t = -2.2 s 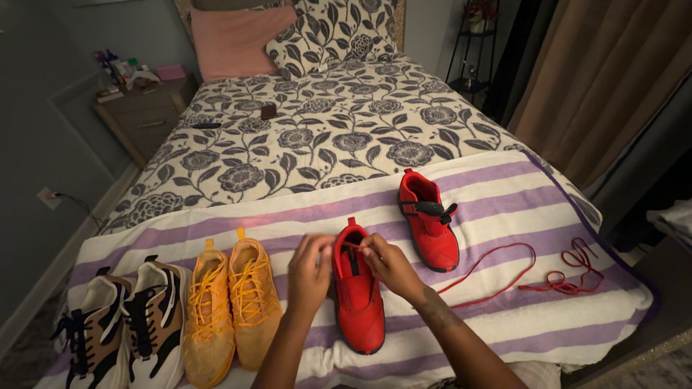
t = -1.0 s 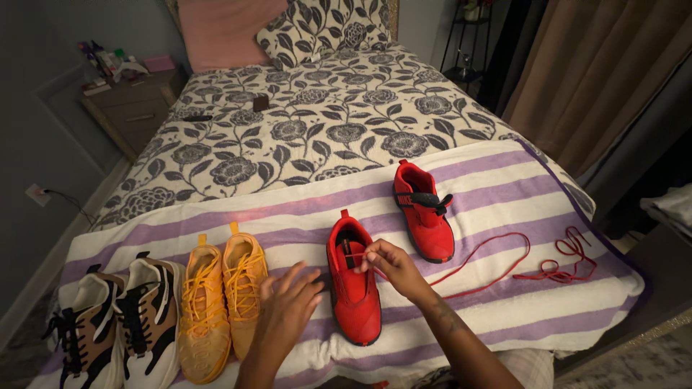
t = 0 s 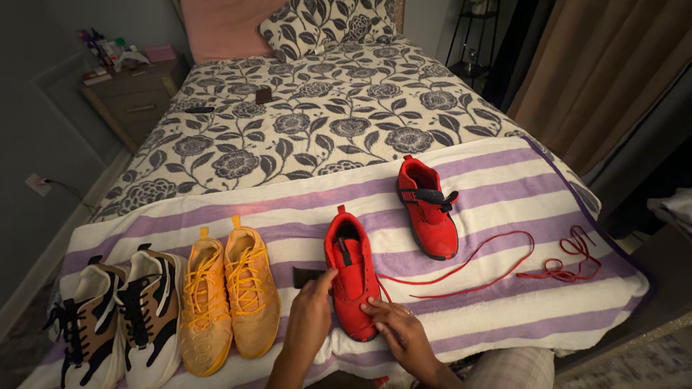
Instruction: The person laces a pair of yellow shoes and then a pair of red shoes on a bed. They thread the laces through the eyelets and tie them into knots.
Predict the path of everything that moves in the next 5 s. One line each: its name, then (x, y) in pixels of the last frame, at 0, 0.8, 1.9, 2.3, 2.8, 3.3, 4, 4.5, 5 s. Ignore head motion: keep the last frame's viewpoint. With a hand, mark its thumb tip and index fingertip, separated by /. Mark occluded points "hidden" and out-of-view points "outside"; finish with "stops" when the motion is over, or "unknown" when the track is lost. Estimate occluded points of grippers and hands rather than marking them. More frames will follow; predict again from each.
left hand: (322, 297)/(332, 270) (329, 290)/(338, 260) (340, 303)/(343, 294) (338, 301)/(344, 293) (336, 292)/(344, 285) (338, 290)/(344, 286) (342, 285)/(335, 276) (330, 290)/(331, 284) (344, 285)/(332, 290)
right hand: (377, 324)/(371, 316) (375, 326)/(373, 321) (375, 318)/(370, 311) (375, 318)/(372, 311) (361, 301)/(358, 295) (361, 300)/(358, 296) (351, 286)/(358, 288) (345, 298)/(339, 290) (351, 287)/(354, 285)

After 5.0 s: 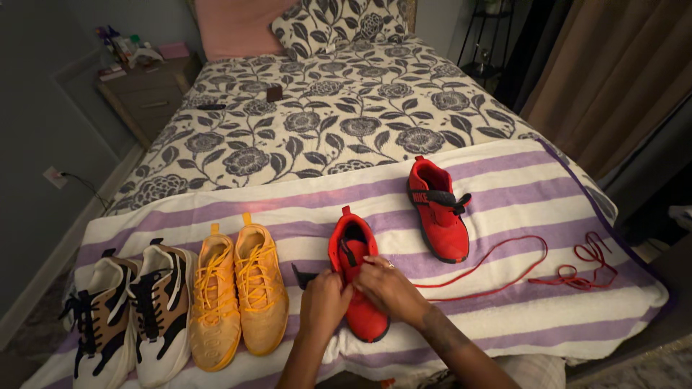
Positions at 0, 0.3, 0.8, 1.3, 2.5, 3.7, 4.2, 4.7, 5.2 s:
left hand: (352, 285)/(339, 290) (347, 286)/(336, 293) (346, 288)/(335, 295) (358, 289)/(354, 289) (343, 288)/(331, 276) (351, 291)/(354, 286) (356, 289)/(365, 289) (344, 306)/(351, 302) (346, 309)/(344, 306)
right hand: (358, 287)/(361, 285) (355, 290)/(356, 288) (357, 287)/(357, 283) (364, 287)/(363, 281) (357, 291)/(356, 293) (377, 277)/(379, 276) (365, 301)/(367, 294) (377, 302)/(371, 290) (362, 295)/(357, 293)

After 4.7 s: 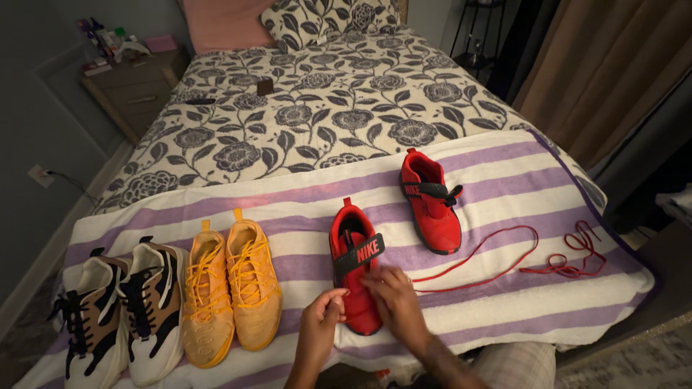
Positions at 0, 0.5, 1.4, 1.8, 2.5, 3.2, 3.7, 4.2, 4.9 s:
red shoelace: (512, 227) (514, 227) (513, 227) (513, 227) (513, 227) (513, 227) (514, 227) (508, 229) (378, 292)
left hand: (339, 300)/(346, 296) (341, 302)/(338, 299) (343, 297)/(339, 294) (351, 299)/(346, 304) (351, 295)/(346, 301) (347, 291)/(336, 293) (350, 293)/(351, 262) (331, 281)/(334, 262) (310, 270)/(329, 266)
right hand: (372, 294)/(365, 283) (357, 288)/(352, 286) (353, 290)/(349, 288) (354, 290)/(349, 290) (357, 289)/(356, 289) (354, 289)/(352, 285) (358, 287)/(357, 281) (364, 230)/(366, 227) outside

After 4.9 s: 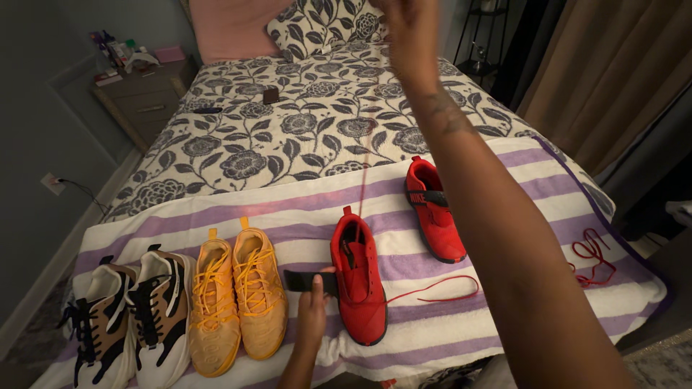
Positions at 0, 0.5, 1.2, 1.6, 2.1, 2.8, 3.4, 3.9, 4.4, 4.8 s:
red shoelace: (384, 301) (385, 301) (384, 284) (386, 291) (390, 294) (418, 316) (374, 340) (381, 352) (388, 348) (385, 356)
left hand: (315, 278)/(334, 273) (308, 283)/(323, 276) (304, 267)/(308, 250) (323, 275)/(327, 268) (312, 289)/(315, 283) (422, 301)/(430, 297) (365, 323)/(373, 320) outside/(429, 384) (368, 299)/(368, 288) (374, 297)/(371, 292)
right hand: outside/(377, 4) (386, 246)/(384, 241) (488, 253)/(481, 258) (550, 240)/(538, 237) (584, 258)/(581, 269) (442, 322)/(439, 316) (434, 321)/(428, 319) (400, 301)/(397, 295) (387, 304)/(383, 295) (384, 305)/(384, 296)

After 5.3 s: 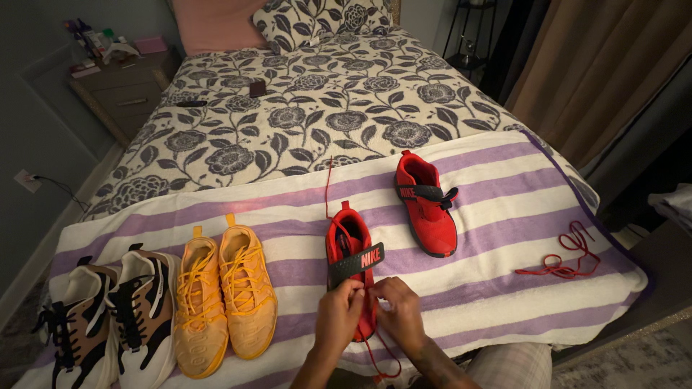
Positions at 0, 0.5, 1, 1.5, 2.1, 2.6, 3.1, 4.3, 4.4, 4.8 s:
red shoelace: (372, 352) (369, 351) (371, 351) (372, 352) (372, 354) (366, 354) (383, 320) (398, 241) (403, 247) (362, 249)
left hand: (363, 290)/(361, 287) (362, 292)/(359, 290) (359, 291)/(360, 289) (358, 291)/(357, 288) (357, 285)/(356, 274) (363, 283)/(360, 283) (328, 221)/(334, 225) (370, 236)/(367, 198) (366, 261)/(365, 229) (342, 279)/(334, 275)
right hand: (376, 300)/(374, 292) (369, 294)/(369, 292) (362, 299)/(367, 297) (367, 298)/(368, 292) (370, 288)/(368, 279) (370, 289)/(369, 282) (360, 300)/(368, 283) (381, 238)/(377, 245) (381, 235)/(378, 245) (371, 242)/(373, 214)

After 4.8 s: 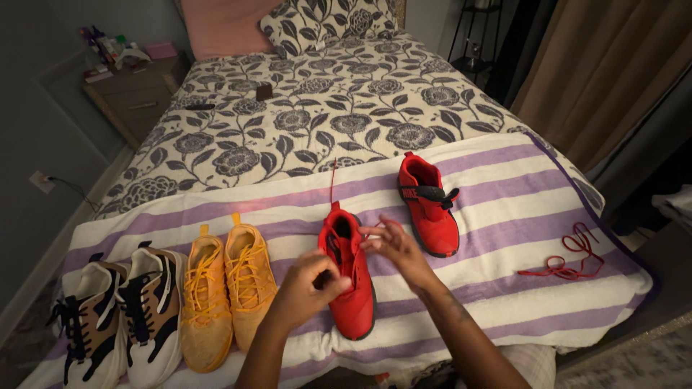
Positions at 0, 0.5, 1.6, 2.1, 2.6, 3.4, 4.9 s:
red sneaker with black strap: (348, 274) (324, 273) (348, 270) (349, 272) (358, 296) (356, 304) (358, 302)
red shoelace: (362, 243) (360, 273) stops
left hand: (345, 278)/(337, 274) (334, 304)/(338, 296) (332, 278)/(308, 261) (323, 279)/(314, 268) (328, 307)/(319, 299) (333, 316)/(295, 279) (363, 332)/(357, 325)
right hand: (374, 242)/(376, 215) (363, 283)/(359, 256) (373, 315)/(371, 273) (360, 309)/(368, 270) (376, 334)/(382, 293) (377, 337)/(389, 296) (378, 339)/(374, 313)

